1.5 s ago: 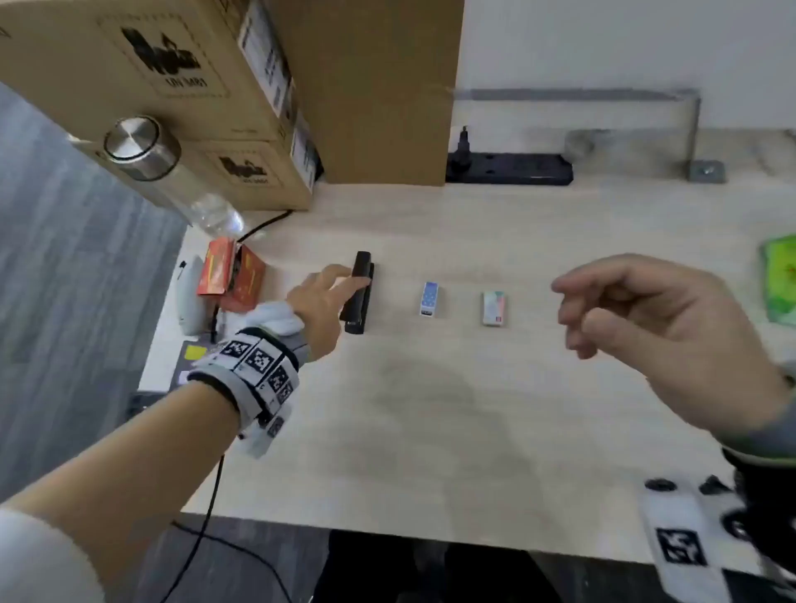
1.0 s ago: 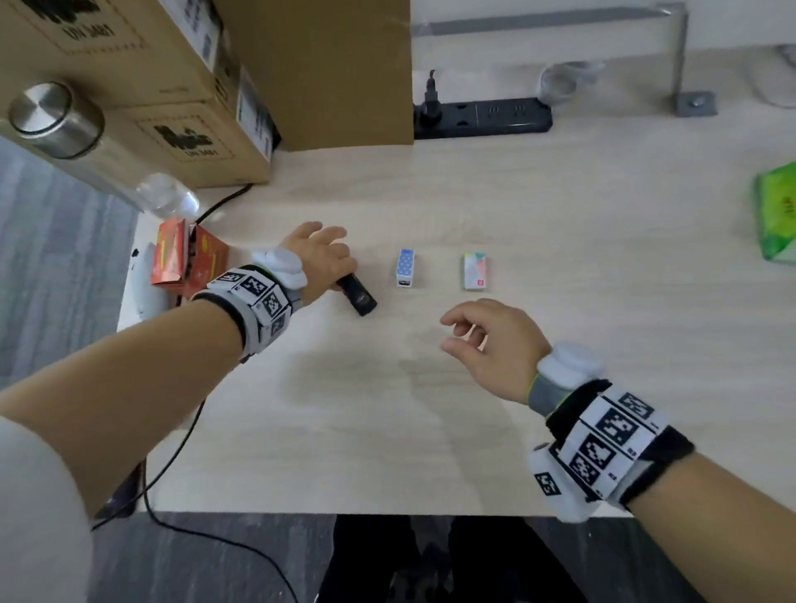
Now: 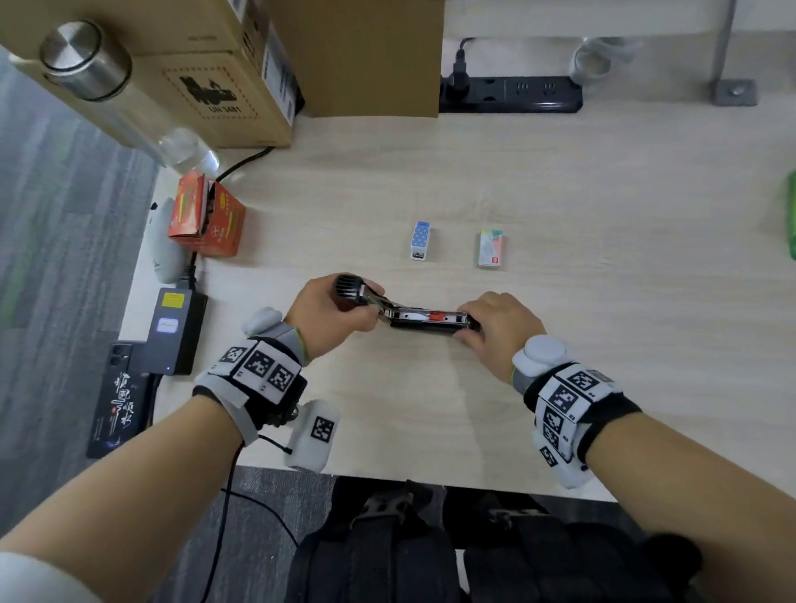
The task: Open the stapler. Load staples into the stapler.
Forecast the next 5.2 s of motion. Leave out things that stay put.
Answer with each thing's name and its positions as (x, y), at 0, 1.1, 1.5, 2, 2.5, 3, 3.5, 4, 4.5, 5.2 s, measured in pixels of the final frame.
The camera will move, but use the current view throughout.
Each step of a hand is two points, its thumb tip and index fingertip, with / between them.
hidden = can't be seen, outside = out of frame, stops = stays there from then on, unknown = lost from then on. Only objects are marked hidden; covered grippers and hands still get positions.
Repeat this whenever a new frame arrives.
black stapler: (408, 316) (397, 320) (392, 319) stops
small pastel staple box: (490, 249) (483, 250) (474, 264) (418, 352) (404, 357) (408, 365) stops
left hand: (371, 310)/(379, 295) (388, 322)/(387, 299) (379, 327)/(378, 311) (405, 353)/(392, 351) (381, 352)/(376, 363) (402, 382)/(402, 349) (396, 376)/(401, 351) (397, 377)/(402, 350) (414, 331)/(415, 325) (393, 329)/(389, 300)
right hand: (459, 331)/(460, 317) (467, 265)/(503, 234) (475, 280)/(480, 261) (425, 369)/(417, 342) (422, 375)/(425, 347) (414, 378)/(423, 352) (432, 368)/(429, 365) (434, 366)/(438, 369) (425, 338)/(420, 336) (420, 322)/(427, 317)

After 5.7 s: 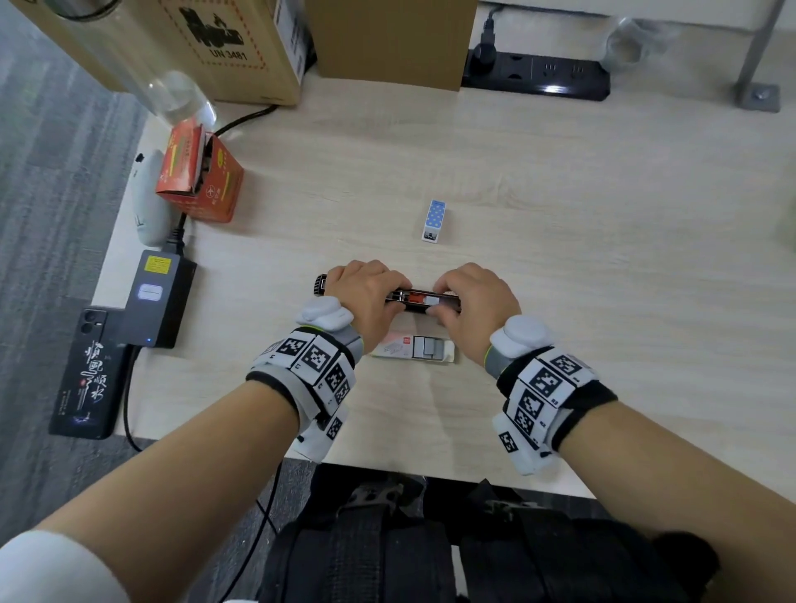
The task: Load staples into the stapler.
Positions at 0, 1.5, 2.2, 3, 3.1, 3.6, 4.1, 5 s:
left hand: (403, 300)/(408, 285) (418, 355)/(417, 340) (437, 306)/(441, 304) (421, 300)/(423, 290) (421, 299)/(423, 289) (420, 301)/(422, 289) (423, 328)/(425, 304) (429, 348)/(433, 316)
right hand: (433, 309)/(436, 299) (432, 352)/(429, 352) (444, 311)/(443, 289) (447, 304)/(445, 297) (447, 303)/(445, 298) (452, 319)/(457, 308) (449, 337)/(446, 328) (451, 334)/(447, 337)

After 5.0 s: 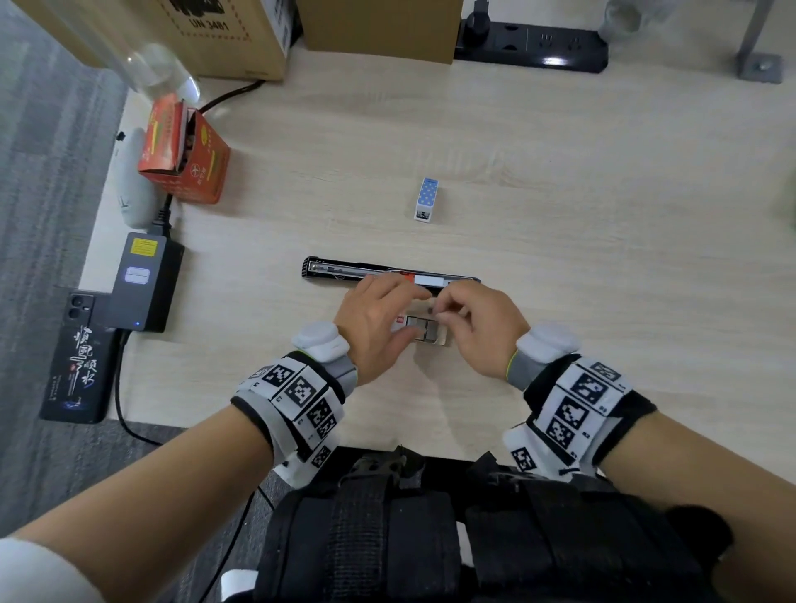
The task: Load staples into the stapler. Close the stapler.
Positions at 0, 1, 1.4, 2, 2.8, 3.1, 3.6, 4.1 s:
black stapler: (389, 272) (409, 278) (408, 278) (400, 278) (442, 276) (458, 280) stops
left hand: (422, 329)/(426, 296) (413, 286)/(416, 266) (413, 282)/(417, 270) (393, 283)/(394, 254) (445, 282)/(443, 263) (463, 288)/(459, 274) (464, 287)/(453, 285) (458, 285)/(454, 277)
right hand: (443, 314)/(439, 317) (459, 290)/(456, 284) (458, 290)/(456, 279) (460, 296)/(459, 278) (467, 304)/(473, 283) stops

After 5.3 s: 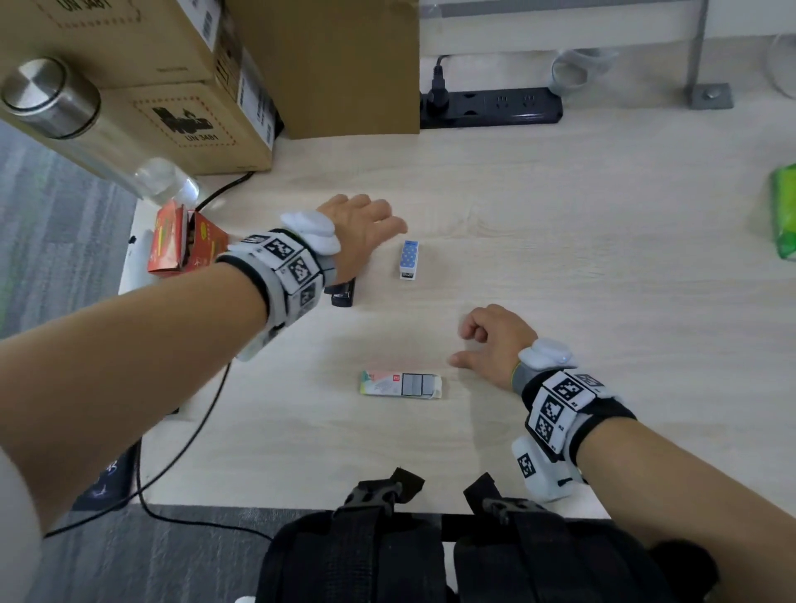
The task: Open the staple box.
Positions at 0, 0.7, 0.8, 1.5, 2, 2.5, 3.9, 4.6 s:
small blue dotted stapler: (409, 259) (423, 295) (431, 311) (414, 346) (404, 347) stops
left hand: (357, 242)/(401, 227) (433, 309)/(421, 300) (441, 328)/(425, 320) (395, 353)/(395, 337) (397, 404)/(395, 374) (396, 398)/(399, 374) (401, 354)/(397, 323) (388, 354)/(390, 341)
right hand: (450, 360)/(465, 340) (448, 359)/(463, 338) (444, 345)/(456, 325) (433, 354)/(432, 338) (415, 388)/(413, 381) (409, 386)/(406, 380) (432, 340)/(431, 334) (433, 352)/(428, 344)

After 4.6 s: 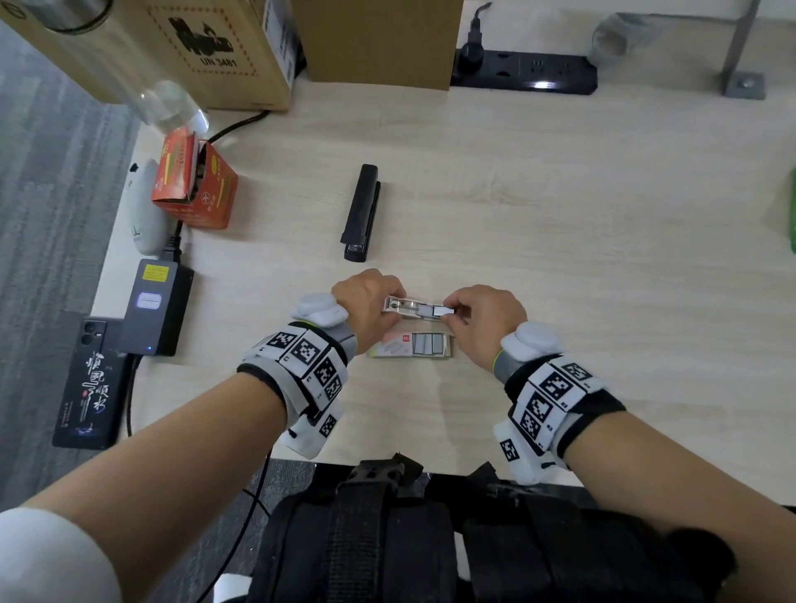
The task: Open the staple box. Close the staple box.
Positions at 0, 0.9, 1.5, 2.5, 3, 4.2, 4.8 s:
small blue dotted stapler: (418, 308) (442, 309) (459, 314) (441, 235) (441, 226) stops
small pastel staple box: (410, 344) (410, 344) (410, 344) (410, 344) (410, 344) (439, 312) (443, 308)
left hand: (400, 312)/(403, 300) (438, 315)/(437, 300) (459, 312)/(440, 314) (419, 217)/(451, 220) (421, 321)/(408, 290) (435, 331)/(426, 311) (433, 326)/(424, 307)
right hand: (446, 314)/(442, 306) (457, 322)/(457, 293) (474, 329)/(488, 314) (472, 326)/(488, 310) (471, 328)/(490, 314) (461, 296)/(463, 304) (479, 294)/(468, 289)

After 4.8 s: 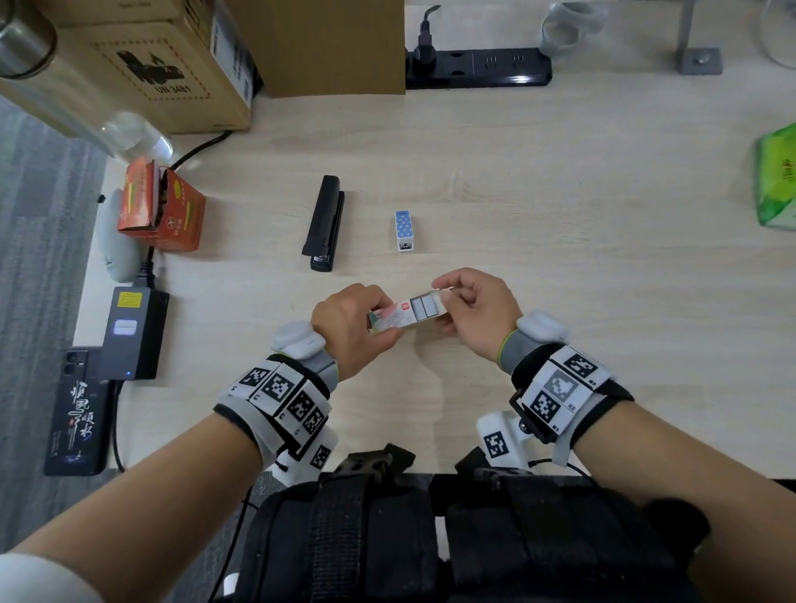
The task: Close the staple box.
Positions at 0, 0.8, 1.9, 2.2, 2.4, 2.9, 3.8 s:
small pastel staple box: (408, 311) (402, 306) (411, 305) (411, 302) (410, 302) (418, 309) (496, 241)
left hand: (401, 329)/(391, 311) (397, 325)/(387, 308) (412, 322)/(406, 299) (411, 318)/(404, 298) (411, 317)/(405, 298) (415, 315)/(414, 297) (396, 325)/(395, 293)
right hand: (444, 294)/(432, 290) (442, 286)/(436, 276) (436, 291)/(424, 292) (436, 297)/(432, 298) (437, 295)/(434, 298) (422, 314)/(433, 294) (486, 252)/(506, 255)

